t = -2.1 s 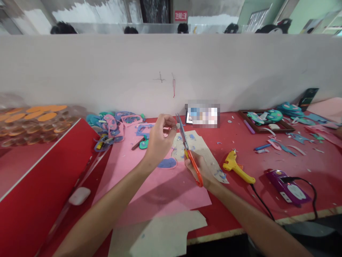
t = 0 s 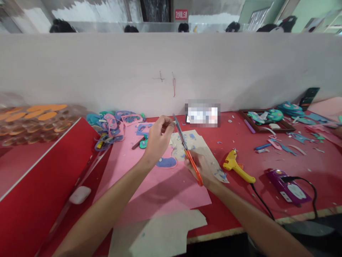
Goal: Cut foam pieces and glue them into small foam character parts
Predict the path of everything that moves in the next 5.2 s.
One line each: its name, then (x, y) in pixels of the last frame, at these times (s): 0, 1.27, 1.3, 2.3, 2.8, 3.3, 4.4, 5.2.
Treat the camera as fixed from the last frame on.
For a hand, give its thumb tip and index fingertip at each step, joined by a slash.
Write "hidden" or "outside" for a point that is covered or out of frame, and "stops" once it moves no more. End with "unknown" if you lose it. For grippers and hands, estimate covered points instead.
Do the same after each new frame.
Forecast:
left hand: (173, 124)/(172, 129) (171, 121)/(169, 125) (171, 121)/(170, 125) (178, 123)/(176, 119) (176, 121)/(174, 127) (179, 124)/(175, 131) (176, 123)/(172, 128) (174, 123)/(173, 126)

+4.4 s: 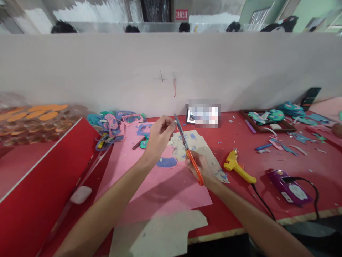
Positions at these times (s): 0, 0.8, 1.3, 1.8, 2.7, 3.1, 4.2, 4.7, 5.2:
yellow hot glue gun: (235, 165) (235, 165) (235, 165) (235, 165) (235, 165) (235, 165) (235, 165) (233, 163) (224, 163)
small white foam eye: (175, 122) (175, 122) (171, 120) (165, 151) (165, 152) (173, 162) stops
left hand: (177, 123)/(173, 128) (175, 123)/(174, 126) (173, 122)/(169, 124) (165, 152)/(166, 151) (165, 153)/(167, 152) (166, 166)/(168, 157) (172, 171)/(172, 161) (165, 159)/(170, 159) (168, 161)/(172, 160)
right hand: (182, 158)/(191, 164) (187, 156)/(190, 164) (182, 156)/(191, 161) (185, 153)/(190, 154) (182, 156)/(189, 156) (186, 153)/(192, 149) (217, 154)/(213, 149) (239, 173)/(237, 163) (229, 171)/(226, 162)

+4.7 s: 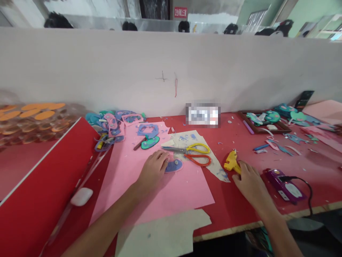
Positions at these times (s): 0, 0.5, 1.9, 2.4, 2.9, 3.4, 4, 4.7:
yellow hot glue gun: (232, 163) (225, 163) (197, 171) (197, 171) (194, 175) (191, 177) (191, 178) (190, 176)
small white foam eye: (176, 163) (176, 163) (177, 161) (177, 161) (171, 153) (170, 153) (171, 154) (172, 154)
left hand: (167, 160)/(171, 159) (169, 161)/(173, 160) (174, 162)/(177, 162) (175, 162)/(176, 162) (170, 156)/(171, 156) (168, 154)/(170, 154) (171, 155)/(172, 155) (172, 155)/(173, 156)
right hand: (238, 172)/(237, 163) (229, 171)/(226, 162) (204, 178)/(197, 166) (207, 178)/(199, 167) (204, 180)/(196, 172) (200, 182)/(193, 174) (198, 180)/(194, 177) (191, 178)/(195, 178)

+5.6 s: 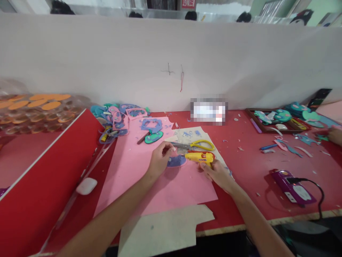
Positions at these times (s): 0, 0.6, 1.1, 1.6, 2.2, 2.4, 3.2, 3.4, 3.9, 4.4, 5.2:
yellow hot glue gun: (201, 158) (201, 158) (199, 159) (198, 160) (201, 159) (205, 159) (213, 154) (216, 152) (216, 152) (216, 152) (205, 160)
small white foam eye: (174, 149) (174, 149) (175, 149) (175, 149) (177, 153) (177, 153) (180, 156) (180, 156) stops
left hand: (173, 149)/(173, 149) (173, 149)/(173, 150) (173, 149)/(173, 150) (173, 149)/(173, 150) (176, 152)/(177, 153) (176, 152)/(177, 153) (176, 154)/(180, 153) (178, 161)/(181, 158) (178, 168)/(181, 161) (176, 166)/(181, 161) (169, 159)/(171, 157)
right hand: (198, 162)/(199, 168) (199, 163)/(201, 170) (197, 165)/(200, 170) (196, 164)/(197, 168) (199, 164)/(202, 171) (202, 164)/(201, 170) (210, 158)/(204, 163) (214, 156)/(207, 161) (212, 156)/(206, 161) (213, 156)/(206, 161) (201, 165)/(200, 165)

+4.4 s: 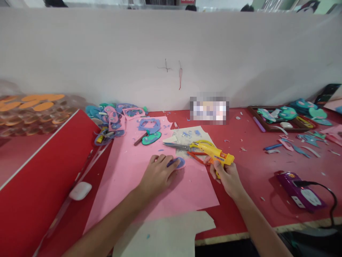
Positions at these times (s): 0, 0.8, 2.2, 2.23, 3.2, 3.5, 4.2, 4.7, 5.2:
yellow hot glue gun: (217, 154) (205, 162) (181, 176) (181, 176) (181, 176) (181, 177) (196, 175) (202, 168) (204, 165)
small white foam eye: hidden (168, 159) (161, 152) (160, 152) (162, 153) (162, 153) (167, 158) (169, 161) (167, 162)
left hand: (175, 169)/(180, 163) (167, 161)/(170, 159) (161, 153)/(162, 154) (161, 153)/(162, 154) (161, 154)/(162, 154) (161, 154)/(162, 154) (165, 159)/(165, 160) (166, 161)/(167, 162) (160, 166)/(168, 159)
right hand: (214, 158)/(207, 164) (201, 167)/(199, 167) (187, 178)/(187, 177) (186, 178)/(187, 177) (184, 177)/(190, 178) (187, 178)/(189, 177) (193, 176)/(192, 168) (197, 171)/(198, 163) (200, 167)/(199, 161)

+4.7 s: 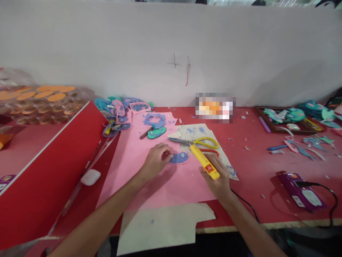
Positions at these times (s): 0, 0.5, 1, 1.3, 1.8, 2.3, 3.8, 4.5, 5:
yellow hot glue gun: (206, 163) (207, 160) (206, 159) (205, 159) (204, 158) (205, 156) (246, 154) stops
left hand: (170, 155)/(171, 156) (164, 159)/(172, 153) (166, 166)/(174, 156) (167, 167)/(173, 157) (169, 168)/(174, 158) (163, 159)/(167, 155) (159, 134)/(156, 150) (157, 139)/(161, 140) (159, 137)/(162, 137)
right hand: (200, 165)/(201, 157) (203, 162)/(202, 156) (202, 162)/(201, 156) (200, 162)/(201, 156) (199, 162)/(200, 156) (202, 160)/(204, 155) (198, 137)/(196, 149) (203, 145)/(197, 147) (180, 165)/(180, 154)

